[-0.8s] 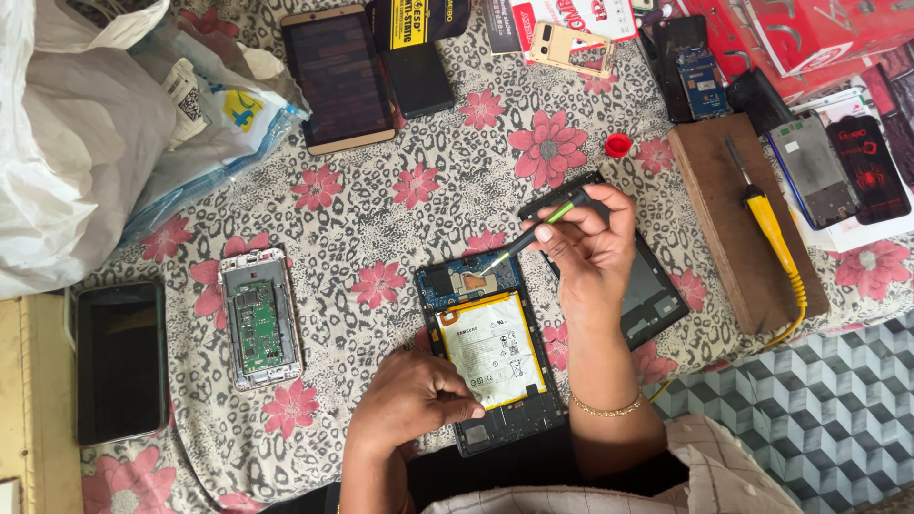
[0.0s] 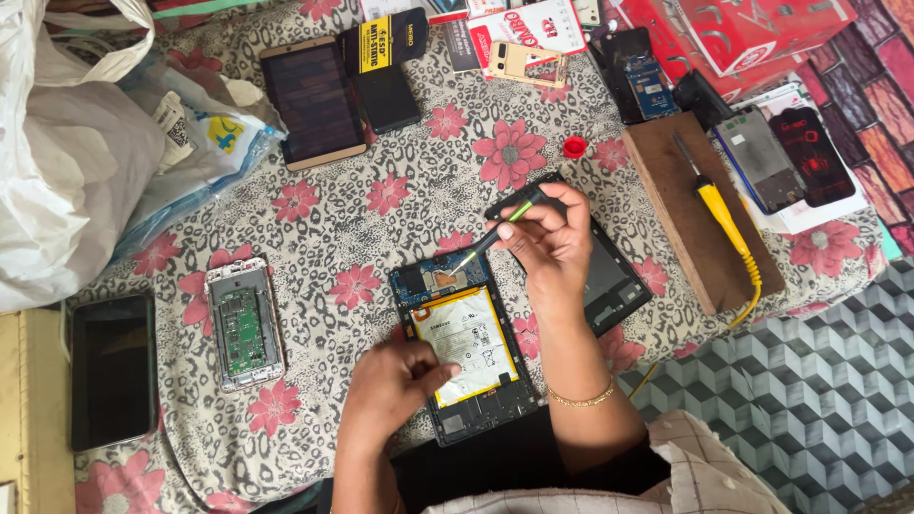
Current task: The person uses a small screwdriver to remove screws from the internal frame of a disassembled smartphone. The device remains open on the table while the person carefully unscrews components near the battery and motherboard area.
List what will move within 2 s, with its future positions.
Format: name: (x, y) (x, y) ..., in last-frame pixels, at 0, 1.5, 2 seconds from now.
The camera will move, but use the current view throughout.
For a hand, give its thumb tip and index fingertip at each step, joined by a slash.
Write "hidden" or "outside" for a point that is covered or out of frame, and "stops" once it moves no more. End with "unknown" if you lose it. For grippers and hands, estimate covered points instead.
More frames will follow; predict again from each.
small green and black screwdriver: (497, 233) (482, 253) (473, 252)
left hand: (454, 368)/(435, 376) (447, 323)/(428, 301) (438, 315)/(431, 311)
right hand: (506, 226)/(540, 188) (493, 240)/(524, 198) (478, 246)/(506, 203)

